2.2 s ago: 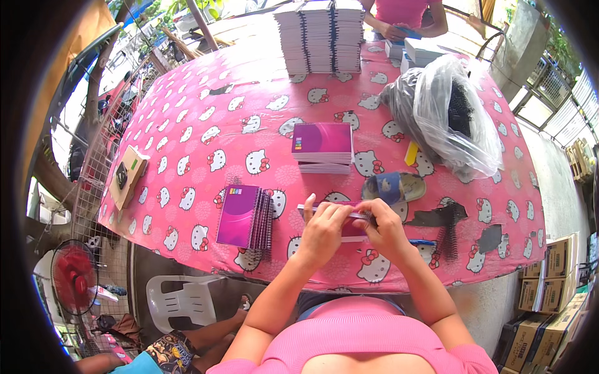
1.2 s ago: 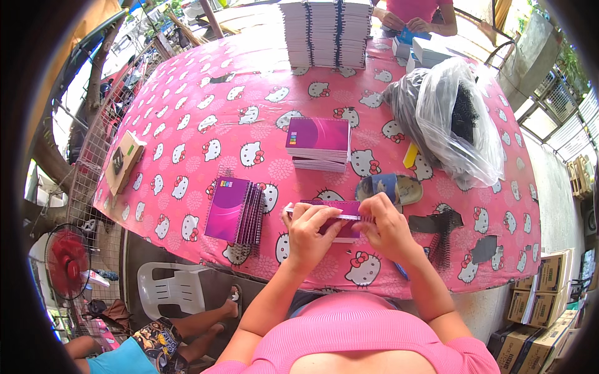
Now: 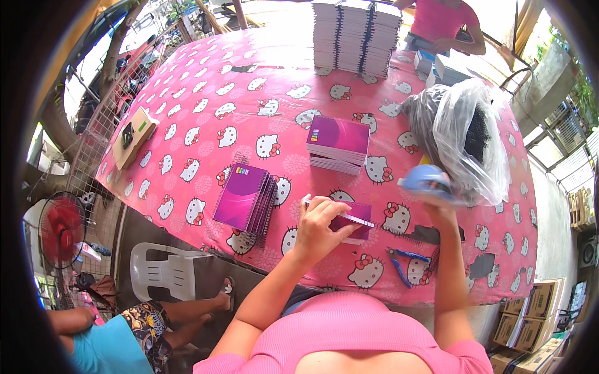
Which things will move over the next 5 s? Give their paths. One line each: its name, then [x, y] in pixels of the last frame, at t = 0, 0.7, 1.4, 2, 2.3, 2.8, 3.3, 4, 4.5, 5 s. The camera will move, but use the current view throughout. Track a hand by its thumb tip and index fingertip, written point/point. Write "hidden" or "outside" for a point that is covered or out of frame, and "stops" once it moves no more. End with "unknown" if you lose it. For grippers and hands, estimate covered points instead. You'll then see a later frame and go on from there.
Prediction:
blue slide sandal: [431, 186] [398, 195] [390, 191] stops
blue-handled cutting pliers: [404, 262] [404, 262] [404, 262] [404, 262] [404, 262] [404, 262] [404, 262] [399, 260] [397, 259] [349, 256]
purple spiral notebook: [341, 219] [345, 215] [338, 208] [343, 213] [343, 218] [338, 213] [338, 216] [332, 213] [329, 195] [330, 215]
left hand: [354, 226]/[347, 208] [338, 212]/[328, 199] [340, 207]/[333, 203] [338, 215]/[329, 199] [347, 220]/[340, 208] [350, 216]/[341, 203] [334, 218]/[324, 198] [321, 215]/[318, 199] [347, 231]/[341, 231] [331, 241]/[331, 234]
right hand: [412, 197]/[419, 185] [383, 203]/[385, 183] [341, 246]/[374, 183] [364, 218]/[367, 203] [364, 221]/[367, 208] [348, 238]/[357, 217] [340, 239]/[356, 216] [333, 236]/[339, 208] [393, 265]/[406, 247] [345, 264]/[353, 245]

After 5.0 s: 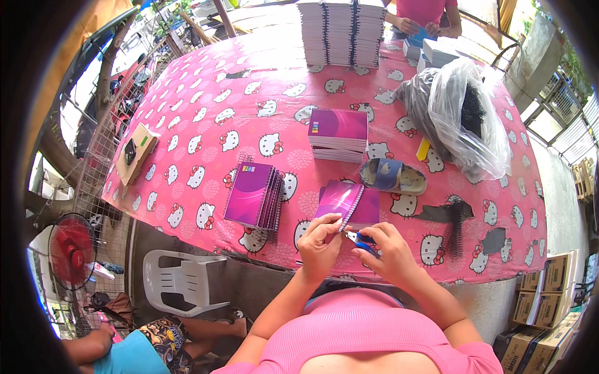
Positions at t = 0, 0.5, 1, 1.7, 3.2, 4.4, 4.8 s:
blue slide sandal: [393, 177] [393, 177] [393, 177] [393, 177] [393, 177] [393, 169] [431, 185]
blue-handled cutting pliers: [361, 241] [390, 246] [396, 254] stops
purple spiral notebook: [338, 204] [246, 183] [246, 193] stops
left hand: [342, 229]/[341, 222] [216, 199]/[215, 208] [217, 209]/[205, 205] [361, 208]/[362, 189] [365, 208]/[364, 196] [373, 209]/[371, 191] [374, 211]/[367, 191]
right hand: [358, 250]/[364, 231] [387, 249]/[396, 234] [372, 205]/[382, 197] [361, 211]/[367, 203] [382, 203]/[383, 194] [409, 187]/[412, 169] [409, 196]/[403, 174]

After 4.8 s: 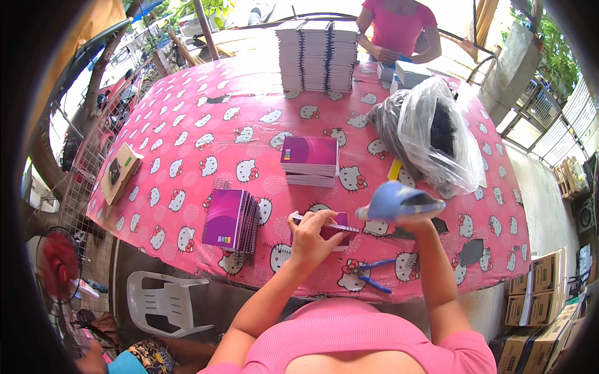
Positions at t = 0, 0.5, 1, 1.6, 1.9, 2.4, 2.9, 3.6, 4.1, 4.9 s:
blue slide sandal: [401, 204] [348, 204] [339, 197] [373, 201] stops
blue-handled cutting pliers: [372, 274] [372, 274] [372, 274] [372, 274] [372, 274] [369, 272] [344, 265] [368, 270] stops
purple spiral notebook: [328, 226] [328, 225] [330, 226] [335, 228] [328, 227] [320, 222] [322, 228] [220, 212] stops
purple spiral notebook: hidden hidden [318, 241] [318, 241] [318, 241] [318, 241] [318, 241] [323, 227] stops
left hand: [345, 232]/[337, 214] [324, 227]/[317, 214] [306, 222]/[303, 207] [309, 227]/[309, 212] [313, 226]/[314, 213] [329, 247]/[327, 242] [324, 244]/[325, 242] [240, 183]/[237, 172] [317, 226]/[317, 203] [334, 226]/[333, 220]
right hand: [379, 216]/[373, 196] [357, 209]/[352, 191] [347, 208]/[339, 189] [384, 210]/[388, 190] [330, 230]/[338, 209] [367, 280]/[371, 263] [349, 257]/[341, 259] [335, 222]/[348, 214] [333, 224]/[346, 211] [428, 229]/[433, 224]

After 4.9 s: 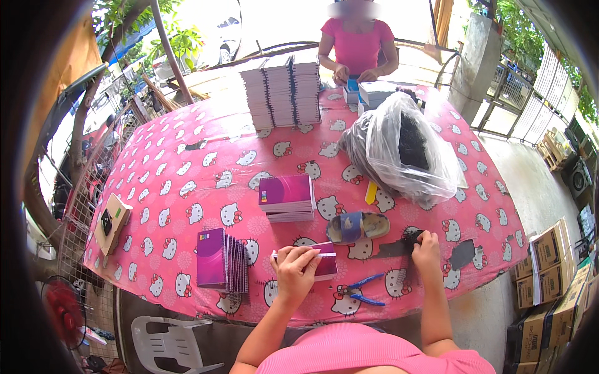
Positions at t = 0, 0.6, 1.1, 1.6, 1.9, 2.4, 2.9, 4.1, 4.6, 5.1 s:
blue slide sandal: [358, 227] [358, 227] [358, 227] [358, 227] [358, 227] [358, 227] [355, 219] [333, 230] [324, 231] [338, 226]
left hand: [318, 257]/[316, 252] [322, 260]/[317, 255] [322, 260]/[316, 253] [318, 262]/[320, 253] [318, 261]/[319, 252] [317, 262]/[315, 250] [326, 263]/[321, 251] [295, 257]/[289, 243] [294, 255]/[290, 243] [308, 258]/[304, 249]
right hand: [414, 242]/[418, 236] [334, 256]/[331, 248] [333, 260]/[332, 253] [329, 260]/[333, 251] [328, 258]/[333, 253] [328, 256]/[333, 254] [367, 237]/[371, 222] [331, 240]/[329, 226] [327, 242]/[322, 227] [340, 242]/[340, 220]

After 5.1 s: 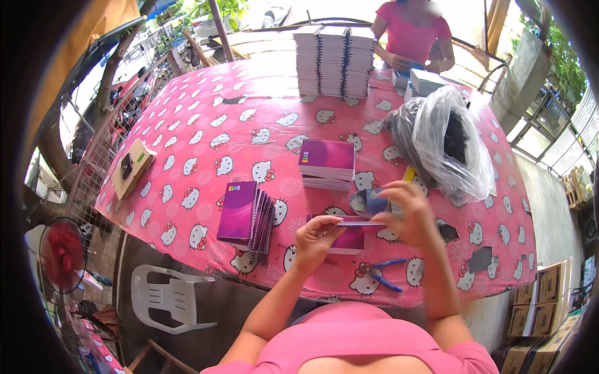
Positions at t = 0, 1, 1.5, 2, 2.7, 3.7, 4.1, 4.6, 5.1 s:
purple spiral notebook: [354, 227] [316, 242] [285, 242] [249, 205] [240, 214] [234, 214] stops
left hand: [339, 228]/[338, 218] [315, 246]/[307, 238] [286, 246]/[274, 237] [227, 232]/[214, 216] [210, 221]/[217, 214] outside outside outside/[399, 345] [326, 237]/[322, 211]
right hand: [377, 217]/[382, 195] [322, 250]/[321, 237] [290, 248]/[286, 239] [271, 192]/[280, 170] [251, 185]/[257, 178] [308, 255]/[316, 250] [395, 238]/[403, 241] [354, 234]/[363, 226] [348, 238]/[354, 231]

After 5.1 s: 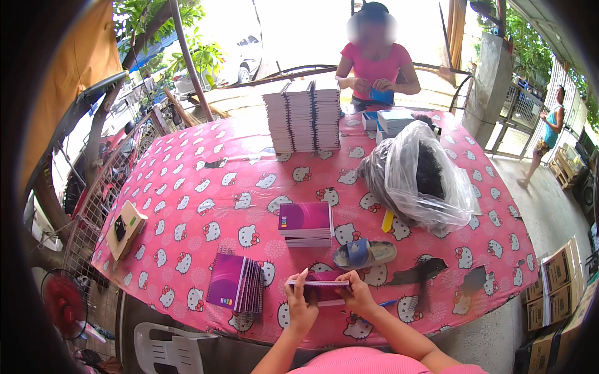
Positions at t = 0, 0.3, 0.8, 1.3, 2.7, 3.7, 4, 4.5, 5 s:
blue slide sandal: [365, 254] [365, 254] [365, 254] [365, 254] [365, 254] [359, 265] [376, 255] [330, 258] [357, 255]
left hand: [314, 291]/[306, 270] [328, 286]/[316, 270] [338, 282]/[335, 275] [337, 285]/[335, 277] [333, 288]/[331, 278] [340, 289]/[331, 272] [333, 284]/[326, 270] [306, 282]/[303, 270] [315, 284]/[314, 273]
right hand: [336, 289]/[340, 282] [336, 285]/[340, 281] [354, 278]/[364, 275] [356, 286]/[353, 275] [339, 286]/[344, 279] [373, 268]/[372, 256] [364, 269]/[363, 253] [350, 254]/[347, 243] [367, 267]/[367, 246]

